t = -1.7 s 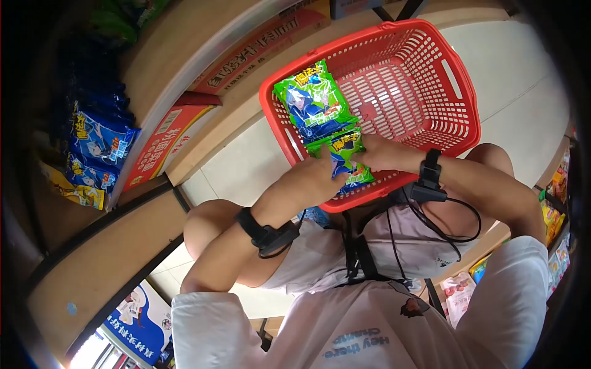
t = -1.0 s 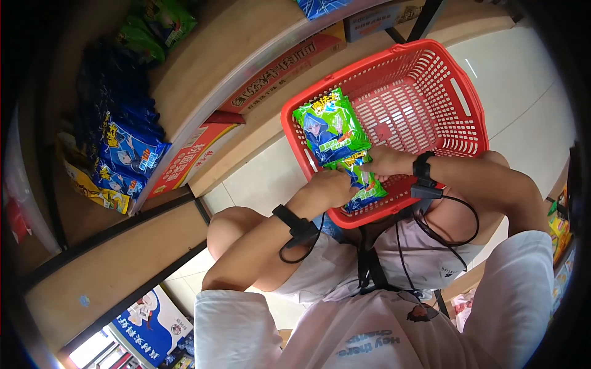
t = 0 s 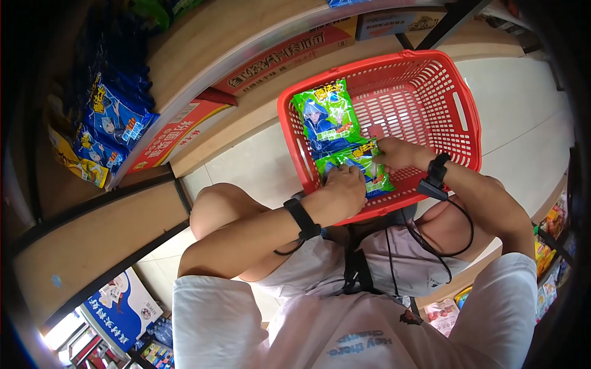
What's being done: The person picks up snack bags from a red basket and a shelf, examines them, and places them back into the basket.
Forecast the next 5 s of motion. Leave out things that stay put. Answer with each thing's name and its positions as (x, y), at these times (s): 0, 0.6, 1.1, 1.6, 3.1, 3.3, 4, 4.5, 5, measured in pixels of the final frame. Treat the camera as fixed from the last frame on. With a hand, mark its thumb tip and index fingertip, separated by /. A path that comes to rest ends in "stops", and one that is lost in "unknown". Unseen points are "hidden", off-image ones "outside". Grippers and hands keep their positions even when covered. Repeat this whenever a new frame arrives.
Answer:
green and blue snack bag: (356, 170) (347, 175) (348, 176) (348, 177) (343, 185) stops
left hand: (362, 203)/(356, 176) (346, 200)/(340, 173) (339, 200)/(337, 170) (332, 187)/(338, 174) (179, 24)/(193, 45) (124, 48)/(150, 44) (152, 10)/outside (168, 2)/outside (255, 7)/(246, 3)
right hand: (374, 158)/(381, 161) (355, 161)/(362, 168) (362, 167)/(369, 173) (361, 170)/(364, 178) (332, 111)/(340, 128) (307, 48)/(301, 93) outside outside (327, 9)/outside

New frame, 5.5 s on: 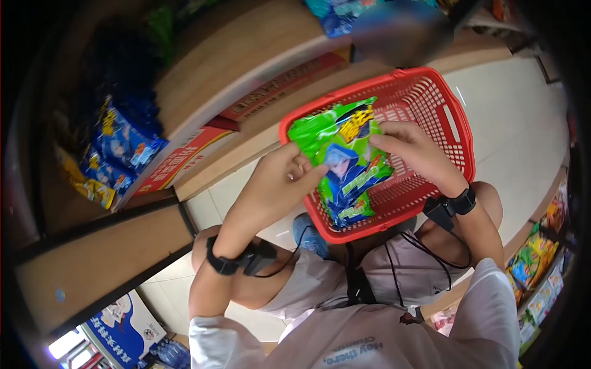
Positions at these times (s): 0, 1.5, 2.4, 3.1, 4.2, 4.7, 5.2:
green and blue snack bag: (344, 153) (348, 202) (346, 202) (346, 202) (346, 202) (346, 202) hidden
green and blue snack bag: (157, 34) (157, 34) (157, 34) (159, 30) (237, 8) (346, 59) (361, 185)
left hand: (322, 170)/(310, 168) (343, 203)/(336, 190) (168, 54)/(182, 45) (147, 55)/(143, 47) (176, 20)/(189, 14) (320, 43)/(300, 40) (356, 171)/(336, 173)
right hand: (374, 141)/(369, 144) (360, 189)/(365, 185) (301, 119)/(283, 128) (160, 36)/(161, 24) outside (369, 67)/(364, 63) (377, 183)/(366, 170)

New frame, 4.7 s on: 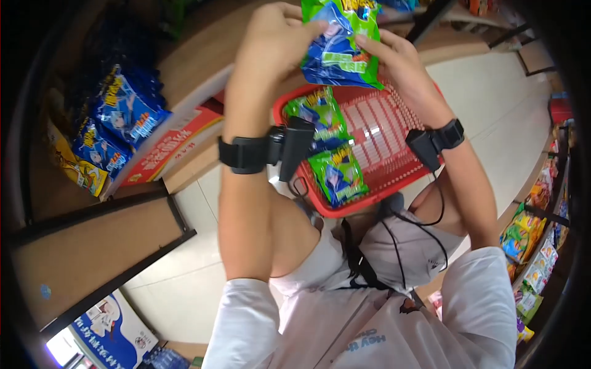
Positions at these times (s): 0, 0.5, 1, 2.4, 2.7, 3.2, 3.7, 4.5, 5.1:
green and blue snack bag: (341, 39) (354, 154) (344, 173) (340, 177) stops
green and blue snack bag: (171, 10) (171, 10) (171, 10) (171, 10) (171, 10) (171, 10) (171, 10) (165, 6) outside
left hand: (324, 21)/(306, 21) (351, 135)/(331, 141) (339, 159)/(327, 172) (364, 165)/(346, 161) (384, 87)/(369, 97) outside (169, 11)/(165, 11) (143, 41)/(159, 25) (187, 13)/(178, 11)
right hand: (361, 42)/(355, 42) (369, 150)/(357, 141) (355, 168)/(354, 160) (366, 133)/(364, 134) (374, 75)/(373, 91) (356, 69)/(357, 83) (274, 29)/(277, 38) (178, 10)/(175, 8) outside

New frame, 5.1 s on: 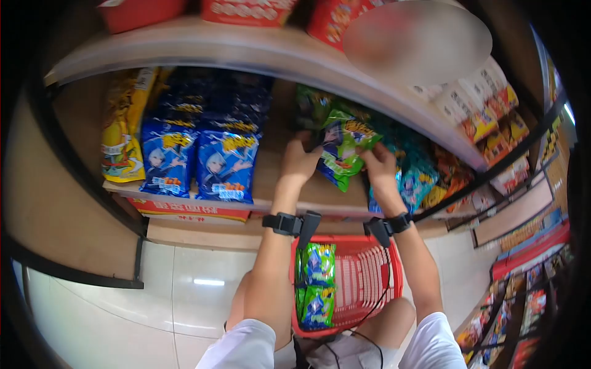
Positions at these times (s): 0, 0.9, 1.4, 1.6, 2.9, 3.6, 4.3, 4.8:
green and blue snack bag: (346, 148) (345, 273) (317, 264) (316, 261) (325, 260) stops
left hand: (316, 145)/(308, 134) (355, 254)/(345, 243) (322, 245)/(316, 239) (317, 242)/(311, 235) (336, 268)/(336, 238) (347, 145)/(355, 159) (328, 128)/(334, 127) (324, 127)/(330, 127)
right hand: (359, 149)/(358, 146) (367, 269)/(358, 264) (339, 263)/(342, 256) (339, 263)/(344, 248) (339, 272)/(345, 249) (375, 219)/(374, 213) (362, 134)/(364, 125) (355, 136)/(356, 125)

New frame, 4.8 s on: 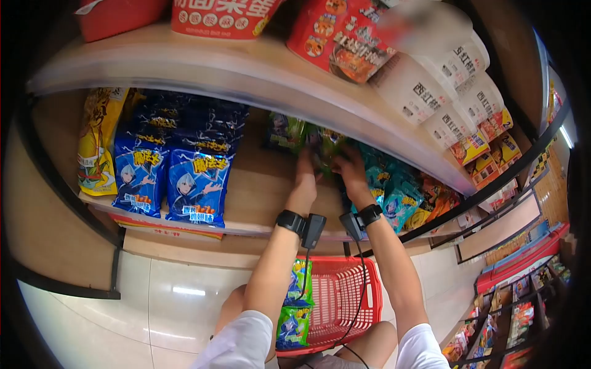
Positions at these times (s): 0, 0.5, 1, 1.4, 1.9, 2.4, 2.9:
green and blue snack bag: (325, 149) (375, 212) (353, 289) (309, 324) (309, 324) (310, 323) (323, 324)
left hand: (304, 146)/(311, 146) (367, 184)/(365, 182) (356, 271)/(351, 264) (301, 310)/(297, 304) (303, 306)/(297, 301) (306, 308)/(304, 301) (343, 271)/(335, 271)
right hand: (336, 158)/(338, 145) (403, 225)/(402, 209) (371, 275)/(363, 268) (317, 317)/(311, 312) (310, 316)/(311, 314) (312, 315)/(312, 312) (337, 294)/(335, 302)

